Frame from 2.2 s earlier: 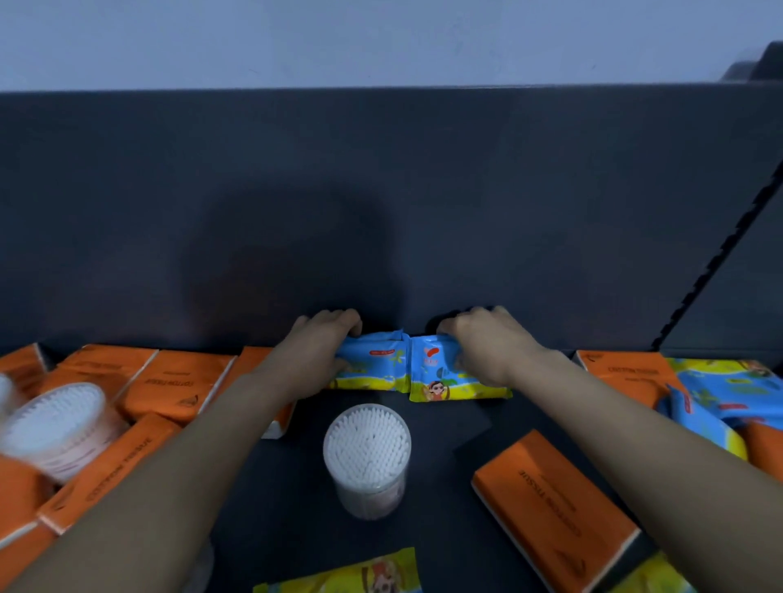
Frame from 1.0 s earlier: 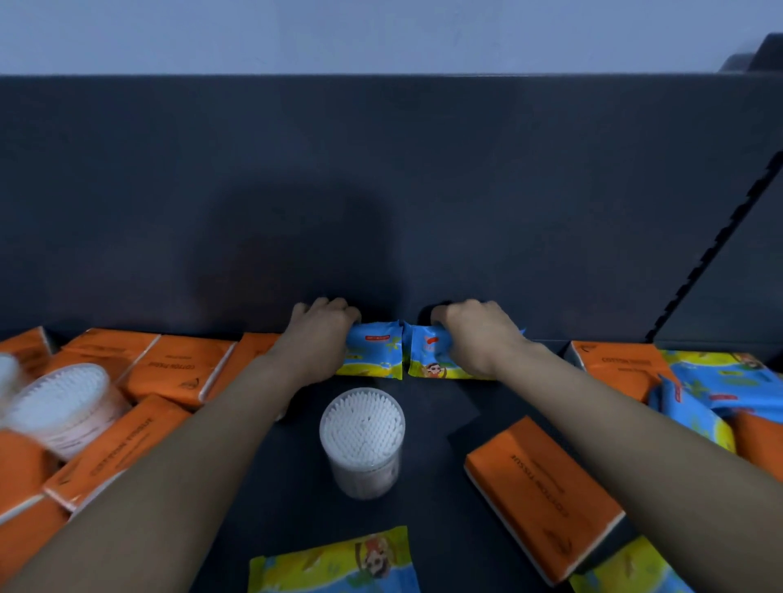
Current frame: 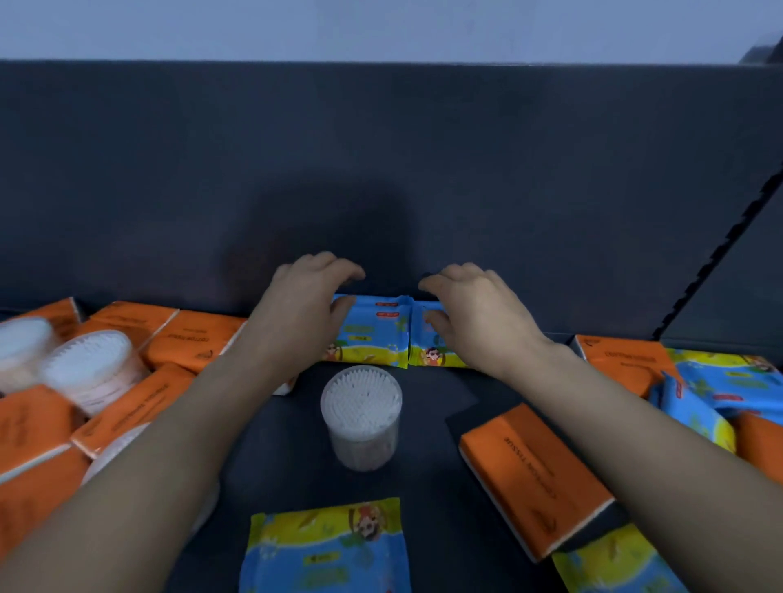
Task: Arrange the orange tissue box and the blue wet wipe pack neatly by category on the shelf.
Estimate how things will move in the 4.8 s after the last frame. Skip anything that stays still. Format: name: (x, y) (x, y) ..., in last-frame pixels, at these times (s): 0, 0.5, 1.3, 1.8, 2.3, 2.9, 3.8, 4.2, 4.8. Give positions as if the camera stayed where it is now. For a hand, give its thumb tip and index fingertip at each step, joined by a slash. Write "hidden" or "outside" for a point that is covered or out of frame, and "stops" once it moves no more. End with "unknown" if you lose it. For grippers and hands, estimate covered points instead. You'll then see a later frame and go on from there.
blue wet wipe pack: (325, 556) (325, 556) (383, 518) (439, 555) (485, 543) (516, 445) (345, 314) (359, 347) (368, 342)
blue wet wipe pack: (618, 566) (618, 566) (606, 536) (577, 543) (602, 536) (649, 491) (468, 330) (448, 350) (444, 349)
left hand: (350, 292)/(359, 268) (329, 470)/(328, 466) (350, 592)/(386, 553) (399, 583)/outside outside (513, 490)/(541, 438) (314, 315)/(330, 297) (334, 341)/(343, 322) (336, 327)/(342, 295)
right hand: (428, 300)/(418, 279) (409, 404)/(410, 367) (612, 592)/(654, 571) outside/(632, 564) (701, 574)/(681, 517) (700, 484)/(694, 445) (476, 325)/(461, 306) (461, 324)/(438, 311) (468, 372)/(458, 333)

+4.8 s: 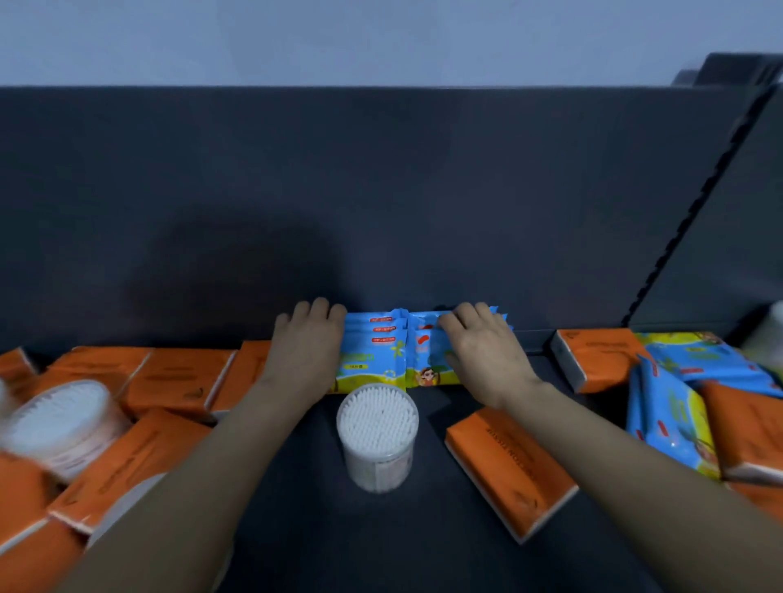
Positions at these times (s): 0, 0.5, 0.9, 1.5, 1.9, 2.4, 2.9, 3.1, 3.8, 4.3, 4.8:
blue wet wipe pack: (443, 357) (470, 361) stops
orange tissue pack: (509, 472) (509, 472) (509, 472) (518, 462) (710, 452) outside outside outside outside outside outside
orange tissue pack: (759, 499) (759, 499) (759, 499) outside outside outside outside outside outside outside outside
left hand: (334, 348)/(337, 315) (533, 340)/(528, 330) (661, 457)/(638, 430) (564, 479)/(461, 437) (713, 452)/(677, 413) outside outside outside outside outside outside
right hand: (468, 377)/(454, 340) (616, 414)/(619, 390) outside (767, 560)/(732, 462) outside outside outside outside outside outside outside

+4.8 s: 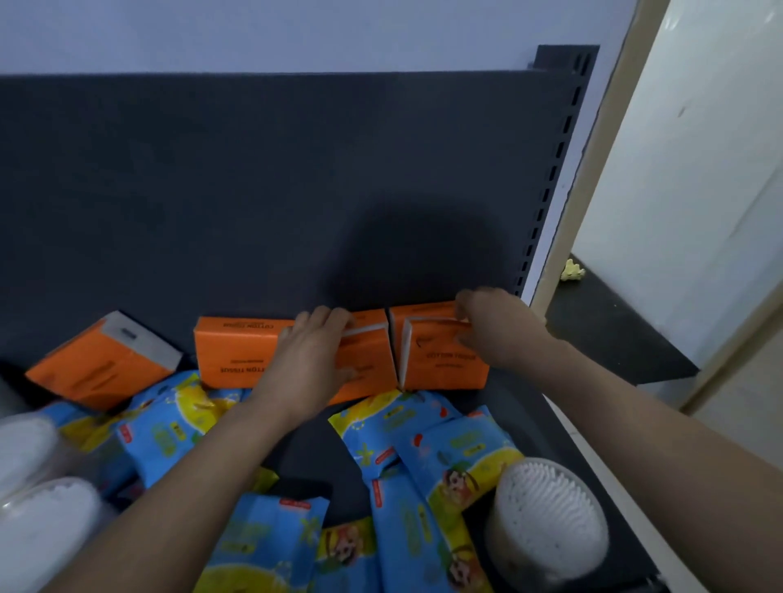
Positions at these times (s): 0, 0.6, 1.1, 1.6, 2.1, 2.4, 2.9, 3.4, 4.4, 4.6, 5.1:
orange tissue pack: (444, 355) (452, 376) stops
blue wet wipe pack: (385, 427) (385, 427) (399, 427) (337, 424) (270, 421) (51, 465) hidden hidden hidden outside outside
blue wet wipe pack: (460, 457) (460, 457) (466, 462) (450, 410) (397, 374) (241, 352) outside outside outside outside outside
left hand: (361, 362)/(356, 311) (381, 425)/(372, 401) (404, 439)/(364, 429) (337, 413)/(311, 404) (230, 389)/(237, 399) (44, 488)/(41, 456) unknown
right hand: (463, 326)/(461, 315) (445, 441)/(452, 400) (468, 456)/(467, 429) (448, 406)/(441, 391) (399, 367)/(401, 355) (251, 348)/(263, 336) outside outside outside outside outside

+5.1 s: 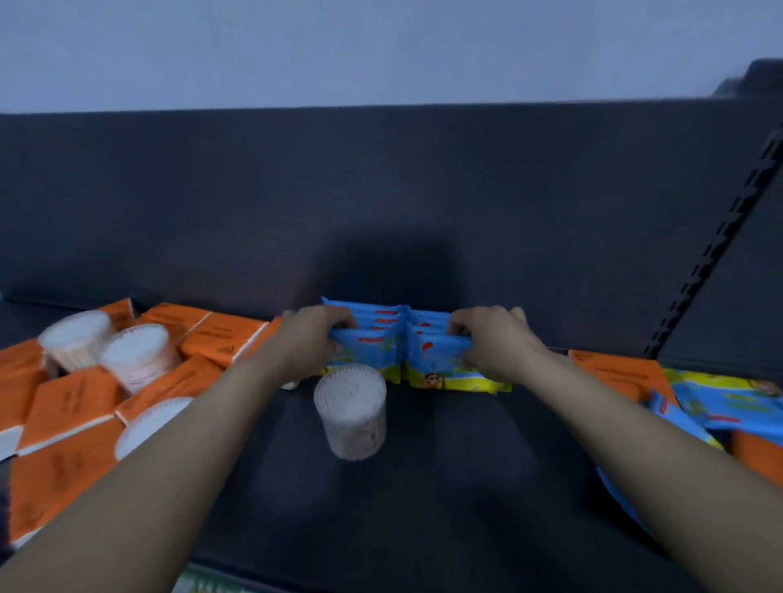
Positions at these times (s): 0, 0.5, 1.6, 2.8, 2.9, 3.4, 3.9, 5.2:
blue wet wipe pack: (683, 422) (683, 422) (683, 422) (768, 421) outside (641, 403) (319, 326) (351, 373)
blue wet wipe pack: (651, 522) (651, 522) (651, 522) outside outside (782, 403) (460, 354) (431, 377)
left hand: (334, 346)/(355, 331) (347, 344)/(350, 323) (609, 417)/(628, 423) (740, 398)/(732, 397) outside/(776, 403) (607, 401)/(640, 386) (291, 326)/(308, 312) (341, 383)/(350, 337)
right hand: (462, 348)/(450, 332) (452, 351)/(446, 320) (770, 480)/(743, 423) outside outside (744, 400)/(748, 369) (473, 358)/(468, 337) (442, 371)/(434, 337)

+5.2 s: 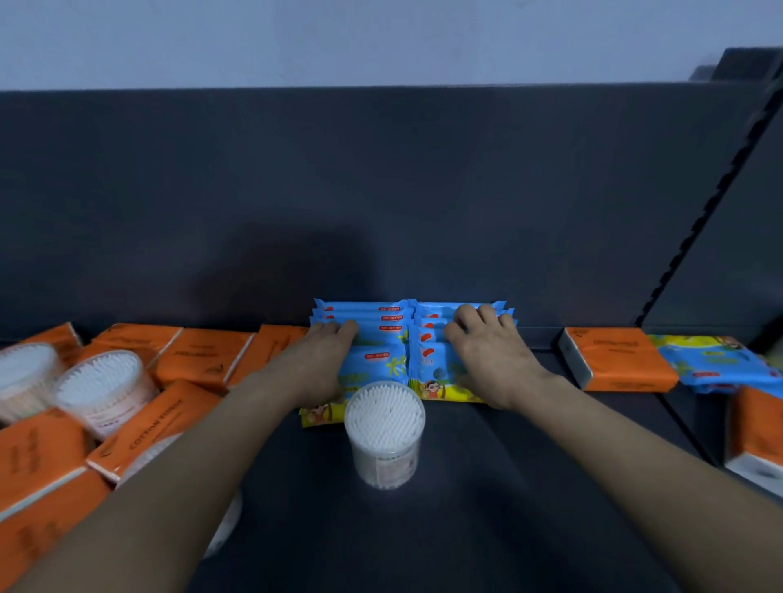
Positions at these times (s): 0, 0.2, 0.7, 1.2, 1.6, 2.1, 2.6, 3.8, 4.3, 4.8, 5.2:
blue wet wipe pack: (361, 377) (364, 376) (372, 365) (364, 365) stops
blue wet wipe pack: outside outside outside outside outside outside outside outside outside (551, 372) (359, 330)
blue wet wipe pack: hidden hidden hidden hidden outside outside outside outside outside (540, 318) (460, 309)
left hand: (353, 389)/(355, 339) (362, 380)/(352, 343) (359, 359)/(356, 311) (352, 350)/(357, 299) (610, 352)/(610, 331) outside outside outside outside (501, 375)/(513, 353) (322, 344)/(335, 322)
right hand: (459, 362)/(445, 329) (458, 358)/(442, 318) (461, 359)/(439, 312) (471, 345)/(463, 312) (687, 409)/(670, 376) outside outside outside outside (572, 307)/(565, 310) (483, 314)/(481, 303)

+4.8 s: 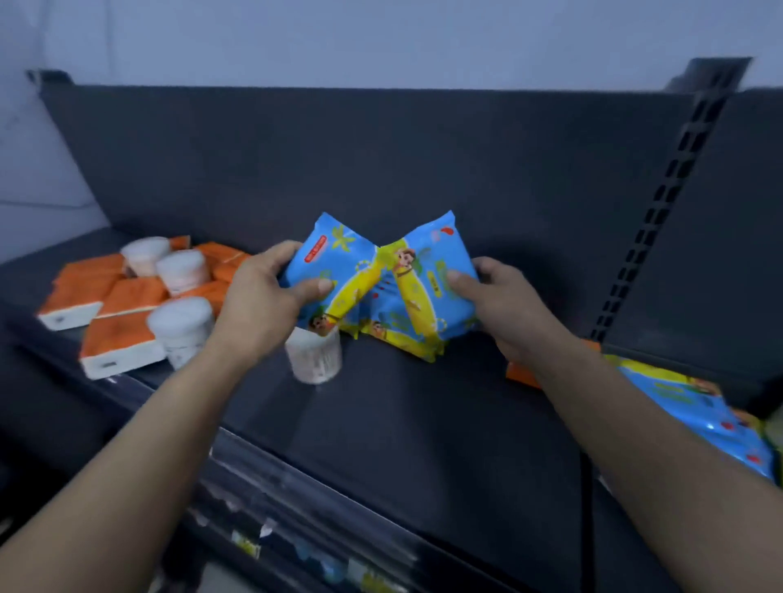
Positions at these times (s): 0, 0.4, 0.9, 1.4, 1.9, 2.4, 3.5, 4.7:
blue wet wipe pack: (333, 273) (282, 245) (315, 296) (317, 297) (305, 295) (305, 295) hidden hidden
blue wet wipe pack: (428, 278) (384, 263) (396, 327) (397, 331) (411, 338) (411, 338) (411, 338) hidden
orange tissue pack: (669, 481) (669, 481) (669, 481) (669, 481) (669, 481) (669, 481) (714, 456) hidden
left hand: (333, 283)/(332, 264) (272, 256)/(280, 243) (310, 303)/(327, 291) (327, 301)/(334, 278) (312, 292)/(331, 276) (417, 308)/(427, 306) (733, 458)/(690, 409) unknown
right hand: (443, 270)/(443, 273) (389, 266)/(391, 258) (388, 314)/(396, 298) (395, 310)/(401, 287) (388, 302)/(396, 284) (487, 348)/(503, 327) outside unknown

